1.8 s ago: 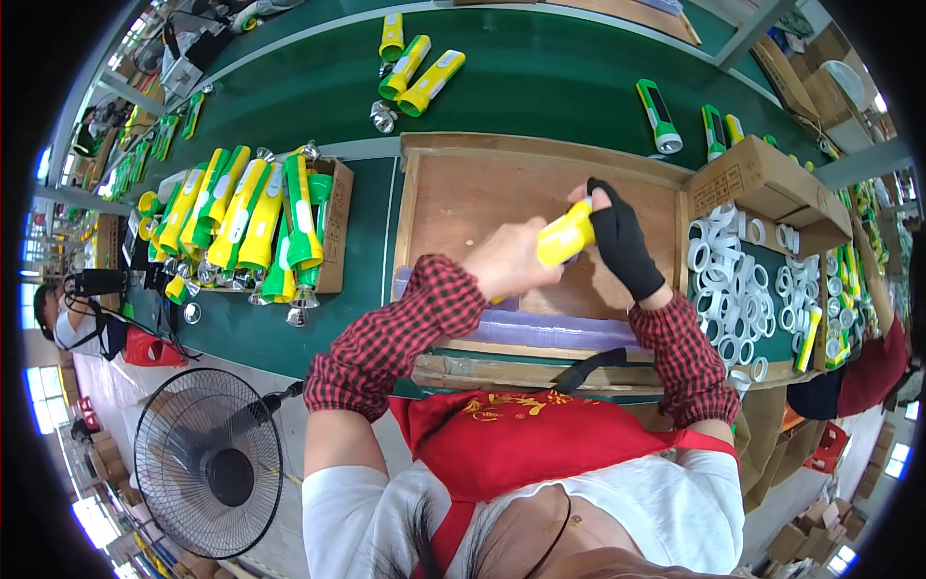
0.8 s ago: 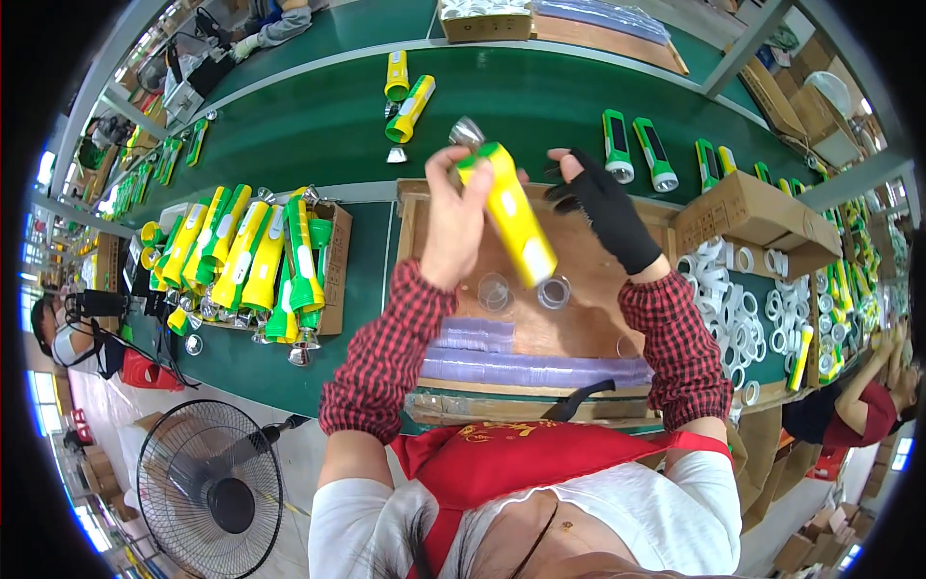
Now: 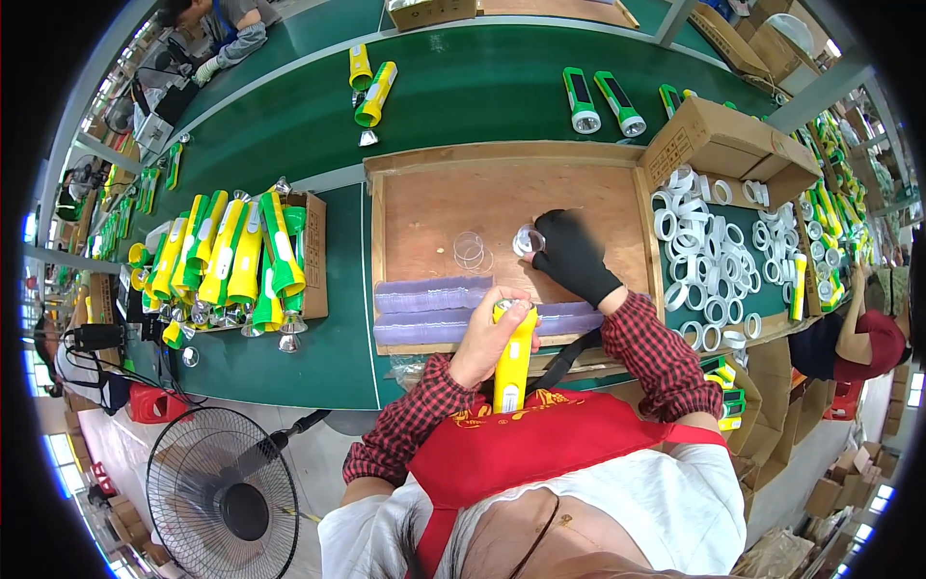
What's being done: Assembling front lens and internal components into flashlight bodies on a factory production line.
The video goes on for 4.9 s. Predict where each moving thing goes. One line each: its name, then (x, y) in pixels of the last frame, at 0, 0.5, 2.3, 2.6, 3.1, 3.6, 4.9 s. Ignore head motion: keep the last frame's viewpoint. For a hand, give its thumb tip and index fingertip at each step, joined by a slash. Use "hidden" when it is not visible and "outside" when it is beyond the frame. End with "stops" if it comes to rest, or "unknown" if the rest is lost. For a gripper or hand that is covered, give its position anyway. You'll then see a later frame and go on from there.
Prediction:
green and yellow flashlight: (512, 355) (520, 356) (533, 290) (535, 285) (546, 118) (584, 88) (602, 99)
green and yellow flashlight: (376, 94) (376, 94) (376, 94) (376, 94) (376, 94) (415, 73) (513, 360)
white plastic bezel ring: hidden hidden (557, 259) (564, 251) hidden hidden (602, 129)
left hand: (525, 304)/(527, 299) (519, 298)/(533, 301) (539, 316)/(526, 291) (537, 312)/(525, 279) (420, 128)/(429, 129) (411, 75)/(410, 86) (520, 305)/(526, 300)
right hand: (531, 254)/(537, 228) (538, 323)/(526, 301) (541, 283)/(555, 247) (537, 259)/(546, 244) (597, 75)/(587, 78) (572, 115)/(575, 108) (537, 264)/(545, 235)

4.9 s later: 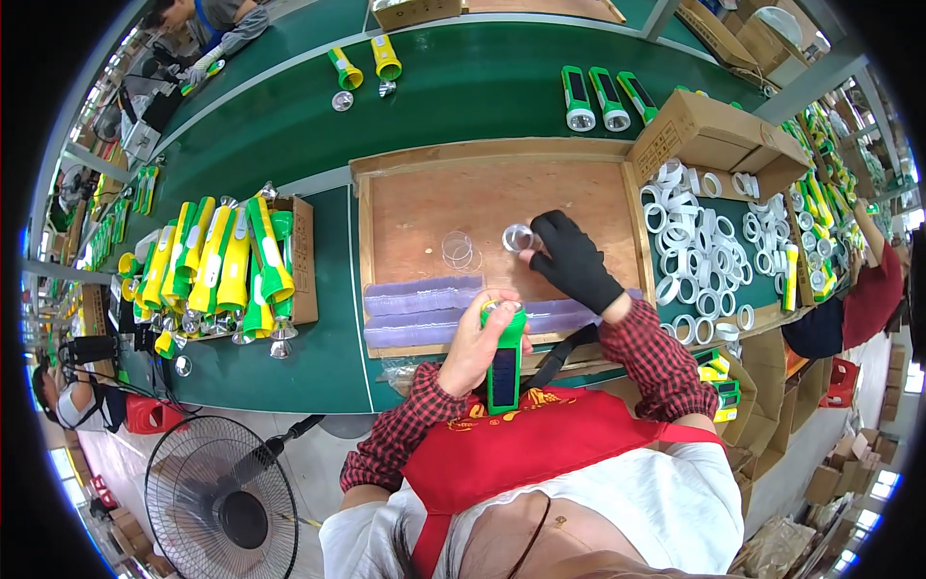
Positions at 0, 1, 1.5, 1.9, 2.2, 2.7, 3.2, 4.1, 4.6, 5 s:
green and yellow flashlight: (503, 359) (507, 367) (501, 376) (518, 334) (520, 317) (504, 121) (561, 79) (526, 153) (557, 84) (586, 88)
green and yellow flashlight: (385, 58) (385, 58) (385, 58) (385, 58) (385, 58) (385, 58) (385, 58) (385, 58) (422, 43) (513, 41)
white plastic bezel ring: hidden (649, 233) (510, 344) (539, 276) (555, 263) (557, 98) (581, 90) hidden hidden (597, 109)
clear round lens: (519, 239) (504, 322) hidden hidden hidden hidden hidden hidden hidden hidden
left hand: (509, 304)/(515, 298) (517, 325)/(522, 315) (485, 323)/(534, 329) (537, 348)/(547, 337) (544, 359)/(544, 333) (478, 163)/(453, 130) (413, 66)/(429, 47) (530, 183)/(510, 172) (419, 80)/(438, 62) (530, 115)/(510, 76)
right hand: (525, 261)/(532, 232) (646, 257)/(653, 242) (508, 362)/(507, 337) (524, 306)/(528, 275) (565, 266)/(532, 235) (554, 97)/(551, 94) (572, 102)/(585, 81) (554, 103)/(540, 125) (559, 125)/(557, 114) (545, 106)/(548, 100)

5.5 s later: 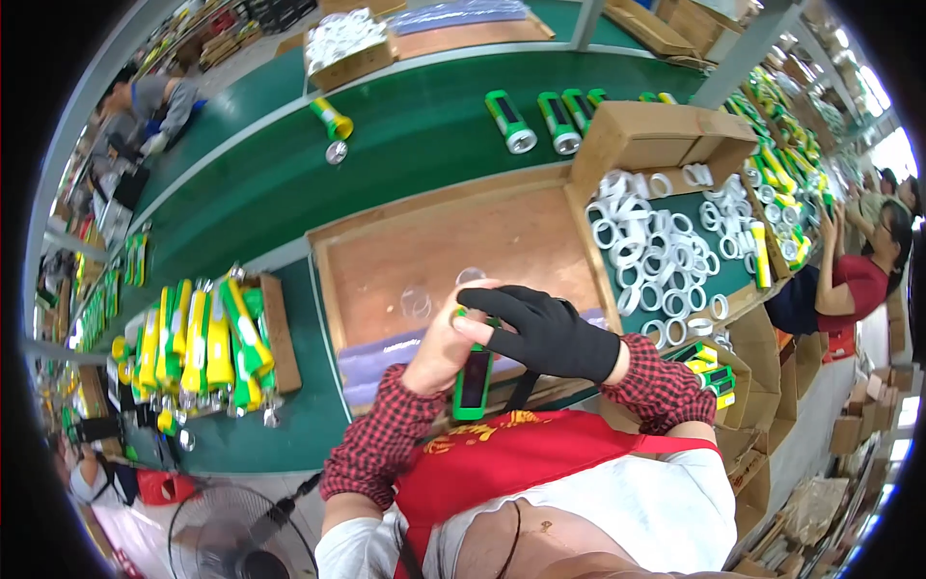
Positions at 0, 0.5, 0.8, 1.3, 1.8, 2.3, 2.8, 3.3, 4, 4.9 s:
green and yellow flashlight: (473, 371) (474, 404) (476, 401) (484, 401) (479, 412) (481, 420) (496, 390) (493, 349) (458, 169) (526, 129)
green and yellow flashlight: (331, 119) (331, 119) (331, 119) (331, 119) (331, 119) (331, 119) (331, 119) (331, 119) (331, 119) (434, 168)
white plastic bezel ring: hidden hidden hidden (634, 302) (517, 327) (495, 382) (515, 336) (527, 309) hidden (536, 151)
clear round lens: hidden (475, 279) (470, 349) (479, 355) (479, 371) hidden hidden hidden hidden hidden
left hand: (487, 317)/(496, 285) (476, 351)/(482, 345) (465, 347)/(481, 340) (488, 355)/(492, 347) (488, 377)/(494, 361) (459, 365)/(510, 357) (520, 415)/(526, 403) (526, 379)/(518, 360) (456, 197)/(432, 166) (472, 179)/(451, 138)
right hand: (491, 341)/(460, 320) (479, 293)/(480, 270) (496, 364)/(480, 342) (633, 296)/(648, 305) (515, 338)/(506, 306) (484, 412)/(480, 380) (505, 370)/(495, 333) (504, 326)/(498, 290) (488, 132)/(486, 134) (493, 145)/(480, 153)

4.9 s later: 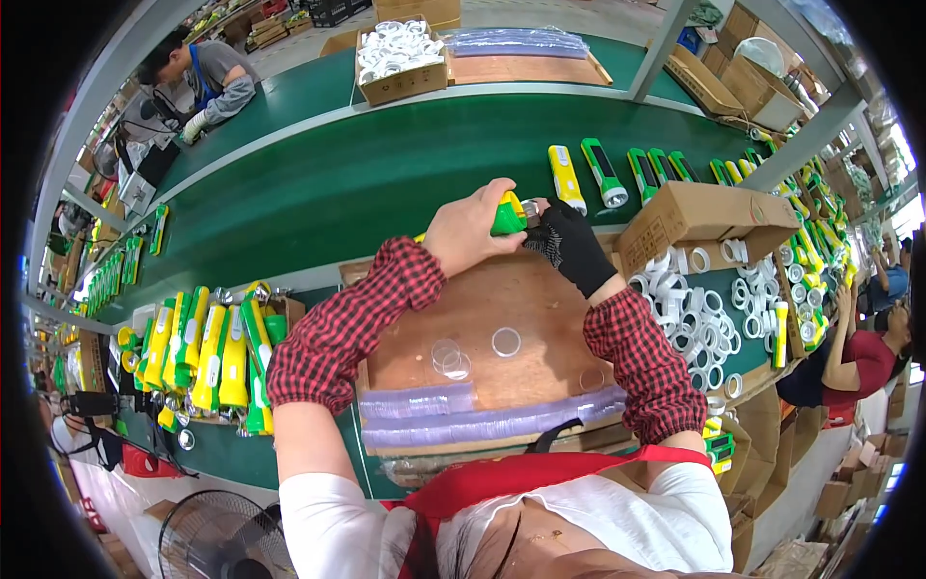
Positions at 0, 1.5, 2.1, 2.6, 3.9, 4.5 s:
green and yellow flashlight: (485, 221) (505, 471) (502, 484) (498, 488) (508, 432) (490, 208)
white plastic bezel ring: hidden hidden (520, 421) (514, 444) (548, 373) hidden
left hand: (521, 238)/(505, 189) (513, 427)/(517, 411) (521, 445)/(523, 419) (487, 425)/(537, 421) (537, 451)/(534, 428) (425, 225)/(400, 208)
right hand: (546, 203)/(531, 207) (632, 357)/(655, 336) (524, 445)/(513, 425) (501, 468)/(502, 444) (559, 392)/(516, 368) (530, 189)/(529, 179)

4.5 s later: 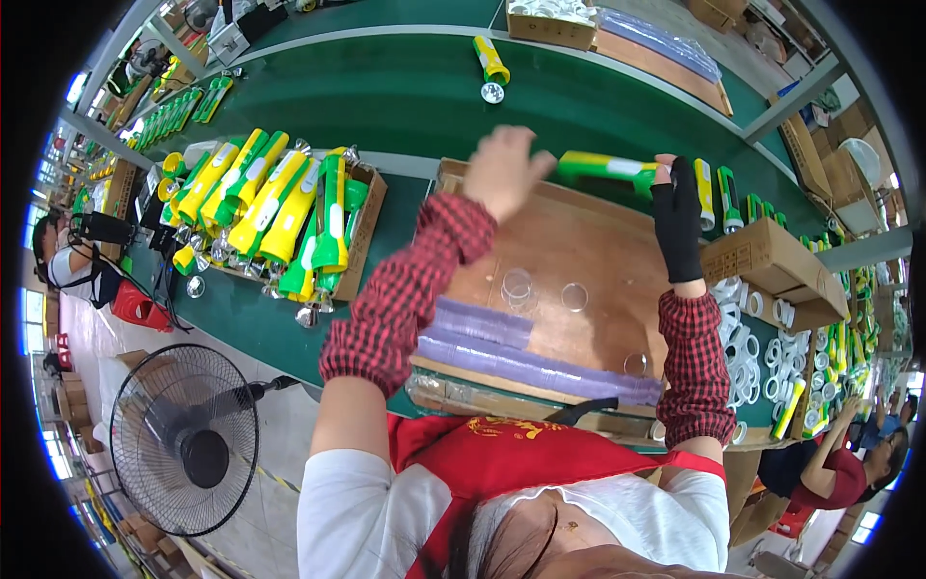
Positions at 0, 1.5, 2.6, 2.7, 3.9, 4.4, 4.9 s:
green and yellow flashlight: (613, 171) (699, 197) stops
green and yellow flashlight: (491, 59) (583, 405) (570, 438) (566, 441) (539, 450) (581, 443) (610, 425)
white plastic bezel ring: hidden hidden hidden hidden (551, 413) (613, 381) (645, 372)
clear round lens: (574, 297) hidden (542, 373) (537, 373) hidden hidden hidden
left hand: (547, 160)/(527, 136) (584, 328)/(587, 332) (562, 389)/(567, 375) (557, 387)/(563, 376) (539, 371)/(573, 394) (562, 446)/(577, 442) (571, 446)/(594, 437)
right hand: (658, 170)/(659, 162) (593, 350)/(581, 320) (595, 387)/(608, 348) (676, 341)/(708, 326) (532, 423)/(549, 397) (597, 404)/(602, 368) (630, 401)/(642, 361)

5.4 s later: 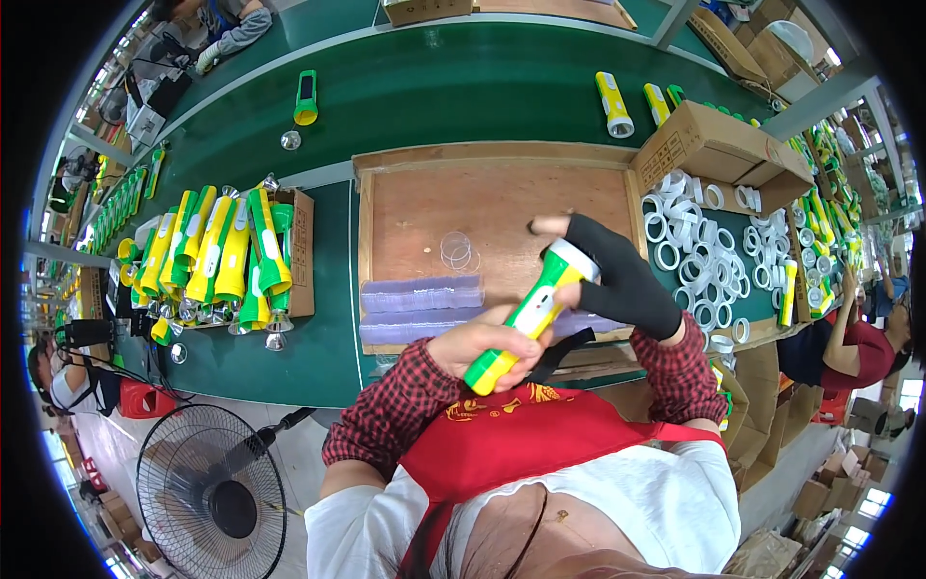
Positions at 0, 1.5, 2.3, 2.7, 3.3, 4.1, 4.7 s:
green and yellow flashlight: (530, 318) (557, 87) (599, 105) stops
green and yellow flashlight: (305, 97) (292, 109) (492, 325) (509, 382) (482, 374) (521, 366) (509, 374)
white plastic bezel ring: (574, 259) hidden (607, 130) stops
white plastic bezel ring: hidden hidden hidden hidden hidden (667, 255) (552, 282)
clear round lens: hidden hidden hidden hidden (465, 231) (514, 318) (502, 329)
left hand: (538, 349)/(547, 343) (294, 115)/(300, 120) (503, 258)/(514, 255) (527, 322)/(528, 314) (489, 309)/(505, 305) (529, 320)/(530, 312) (516, 335)/(521, 319)
right hand: (559, 294)/(544, 241) (551, 120)/(559, 105) (529, 250)/(510, 227) (547, 298)/(538, 274) (478, 243)/(470, 235) (661, 269)/(668, 260) (554, 309)/(558, 284)

